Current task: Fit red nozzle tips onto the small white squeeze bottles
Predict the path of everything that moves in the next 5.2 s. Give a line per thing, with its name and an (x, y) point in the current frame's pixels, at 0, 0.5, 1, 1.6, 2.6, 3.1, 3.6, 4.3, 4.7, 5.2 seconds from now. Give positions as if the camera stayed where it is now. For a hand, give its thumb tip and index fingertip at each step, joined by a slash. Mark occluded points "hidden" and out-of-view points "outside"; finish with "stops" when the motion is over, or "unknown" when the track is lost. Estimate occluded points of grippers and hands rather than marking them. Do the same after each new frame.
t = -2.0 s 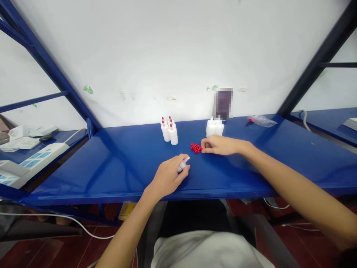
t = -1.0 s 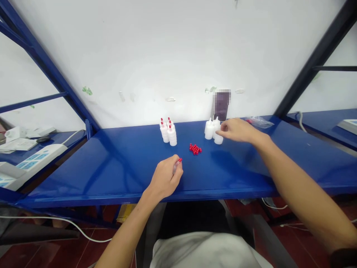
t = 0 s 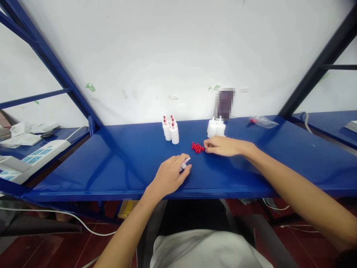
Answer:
left hand: (190, 166)/(190, 161) (190, 168)/(190, 158) (185, 161)/(186, 164) (189, 165)/(185, 169) (190, 166)/(190, 163) (190, 166)/(189, 159) (189, 163)/(190, 169) (187, 168)/(189, 171) (188, 166)/(193, 164) (188, 166)/(192, 160)
right hand: (206, 151)/(212, 152) (194, 159)/(199, 159) (224, 127)/(228, 132) (188, 162)/(194, 164) (205, 154)/(208, 155) (189, 159)/(195, 162) (224, 127)/(227, 131) (185, 166)/(192, 170) (203, 148)/(210, 149) (194, 163)/(201, 162)

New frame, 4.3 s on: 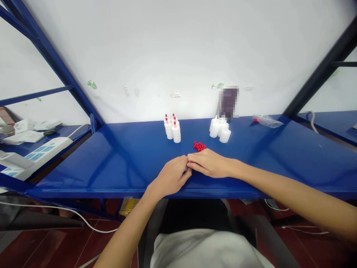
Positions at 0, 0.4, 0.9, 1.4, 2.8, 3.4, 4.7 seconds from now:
small white squeeze bottle: (177, 133) (177, 133) (177, 133) (177, 133) (177, 162) (186, 166) (187, 164)
left hand: (189, 167)/(192, 171) (190, 166)/(196, 163) (190, 166)/(195, 160) (178, 145)/(180, 145) (183, 157)/(186, 158) (192, 167)/(191, 168) (191, 165)/(191, 159)
right hand: (187, 165)/(194, 170) (206, 147)/(213, 149) (197, 162)/(204, 161) (230, 117)/(235, 124) (210, 152)/(213, 154) (190, 161)/(199, 165) (203, 155)/(211, 155)

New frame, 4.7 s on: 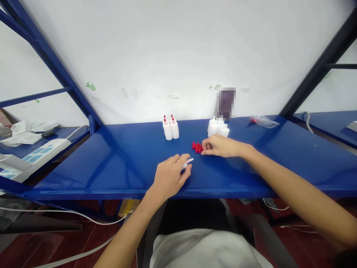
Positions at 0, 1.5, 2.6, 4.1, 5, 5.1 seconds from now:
right hand: (201, 155)/(208, 155) (205, 151)/(206, 153) (191, 159)/(196, 162) (203, 150)/(212, 153) (219, 146)/(216, 146) (214, 145)/(214, 146)

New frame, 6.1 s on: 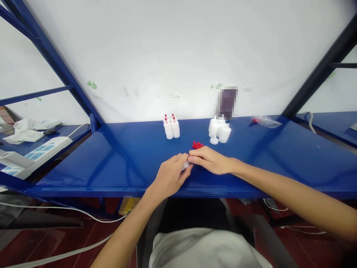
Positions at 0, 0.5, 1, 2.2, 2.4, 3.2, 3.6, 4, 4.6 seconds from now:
left hand: (190, 166)/(189, 167) (190, 165)/(187, 167) (185, 161)/(179, 170) (186, 165)/(182, 172) (186, 165)/(182, 172) (187, 165)/(182, 172) (188, 165)/(184, 172) (191, 165)/(190, 171) (191, 168)/(190, 171)
right hand: (189, 160)/(199, 165) (217, 127)/(219, 132) (215, 128)/(217, 130) (191, 129)/(193, 125) (192, 128)/(191, 124) (216, 113)/(213, 112) (215, 131)/(216, 131) (213, 130)/(216, 132) (192, 163)/(197, 168)

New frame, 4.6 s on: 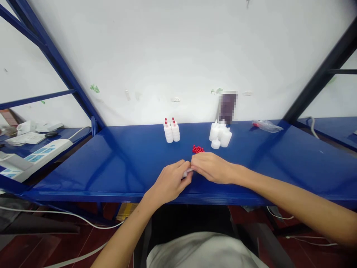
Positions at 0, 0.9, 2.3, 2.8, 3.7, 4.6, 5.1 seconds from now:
left hand: (191, 173)/(190, 176) (191, 171)/(190, 174) (193, 171)/(190, 159) (187, 166)/(187, 173) (189, 171)/(190, 173) (187, 169)/(189, 171) (188, 169)/(188, 174)
right hand: (192, 168)/(197, 173) (193, 156)/(191, 157) (193, 166)/(196, 169) (219, 133)/(222, 134) (190, 165)/(199, 170) (193, 157)/(193, 157) (193, 156)/(194, 156)

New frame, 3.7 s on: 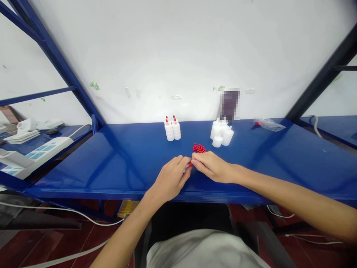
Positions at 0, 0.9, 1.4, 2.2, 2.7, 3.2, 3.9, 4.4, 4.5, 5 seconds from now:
right hand: (191, 162)/(200, 168) (195, 155)/(194, 154) (194, 154)/(196, 154) (193, 152)/(194, 148) (207, 153)/(201, 146) (203, 156)/(204, 149) (194, 151)/(206, 148) (198, 161)/(199, 161) (202, 157)/(200, 156) (205, 156)/(203, 157)

